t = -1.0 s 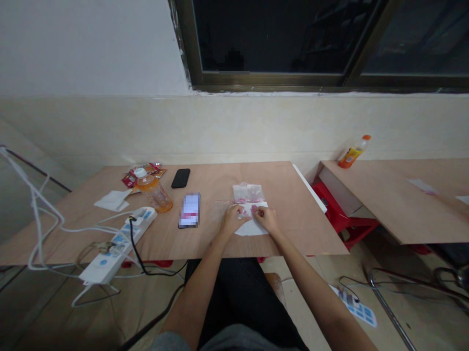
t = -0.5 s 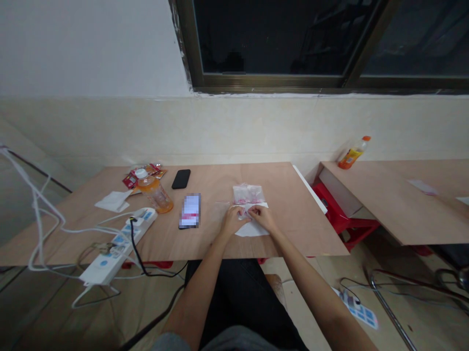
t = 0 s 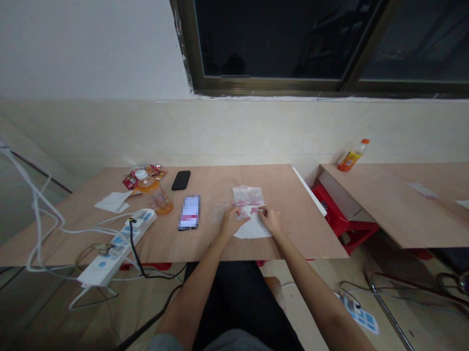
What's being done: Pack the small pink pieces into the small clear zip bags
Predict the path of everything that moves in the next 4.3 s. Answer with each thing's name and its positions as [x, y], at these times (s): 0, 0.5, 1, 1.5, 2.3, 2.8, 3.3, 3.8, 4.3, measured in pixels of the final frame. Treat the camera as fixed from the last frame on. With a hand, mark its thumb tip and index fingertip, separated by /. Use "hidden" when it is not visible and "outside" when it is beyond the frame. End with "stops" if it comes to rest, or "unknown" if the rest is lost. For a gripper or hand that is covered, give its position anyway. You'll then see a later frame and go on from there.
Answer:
left hand: [248, 219]/[240, 217] [250, 213]/[242, 213] [252, 218]/[245, 216] [252, 219]/[246, 217] [251, 218]/[245, 214] [252, 219]/[244, 207] stops

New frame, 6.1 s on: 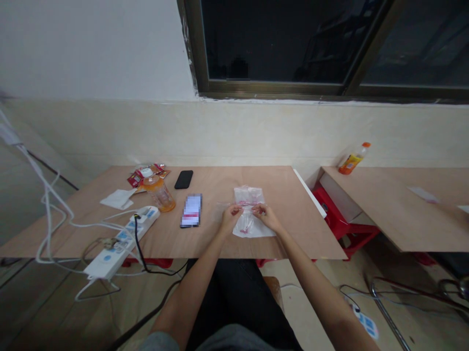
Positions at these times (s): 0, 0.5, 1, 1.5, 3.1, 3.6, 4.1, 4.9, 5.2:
small clear zip bag: [246, 220] [248, 222] [251, 214] [254, 211] hidden [255, 195] stops
left hand: [244, 211]/[242, 210] [246, 212]/[241, 211] [250, 213]/[244, 206] [257, 215]/[250, 209] [238, 211]/[237, 212] [247, 214]/[246, 211] [248, 211]/[244, 207] [225, 210]/[222, 200] [227, 209]/[217, 202]

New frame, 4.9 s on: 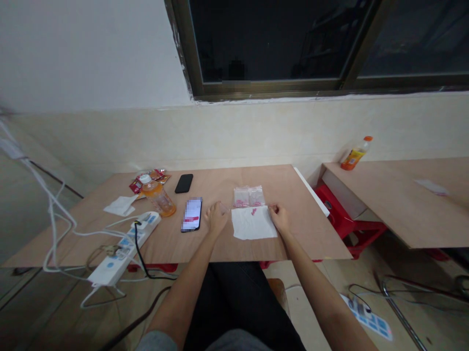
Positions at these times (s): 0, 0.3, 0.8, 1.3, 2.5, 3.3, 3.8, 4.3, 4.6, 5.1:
small clear zip bag: [222, 210] [223, 210] [226, 210] [240, 213] stops
left hand: [225, 212]/[221, 203] [227, 211]/[217, 205] [231, 214]/[224, 204] [249, 221]/[243, 206] [248, 221]/[245, 209] stops
right hand: [271, 208]/[269, 209] [271, 208]/[269, 209] [271, 208]/[269, 210] [271, 209]/[269, 209] [257, 210]/[256, 209] [248, 213]/[248, 214] [257, 212]/[255, 211] [256, 211]/[256, 211] [256, 211]/[256, 211] [250, 213]/[248, 214]

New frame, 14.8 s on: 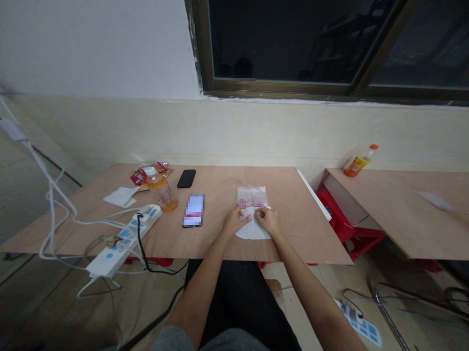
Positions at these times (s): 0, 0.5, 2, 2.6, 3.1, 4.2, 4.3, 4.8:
small clear zip bag: [245, 214] [245, 214] [245, 213] [245, 209] [250, 218] stops
left hand: [249, 219]/[246, 210] [250, 219]/[245, 210] [250, 219]/[246, 209] [252, 216]/[244, 203] [247, 206]/[245, 210] [251, 213]/[248, 214] [251, 214]/[248, 215] [248, 211]/[250, 211]
right hand: [257, 214]/[255, 213] [257, 214]/[255, 213] [253, 213]/[252, 212] [251, 212]/[251, 213] [256, 209]/[257, 205] stops

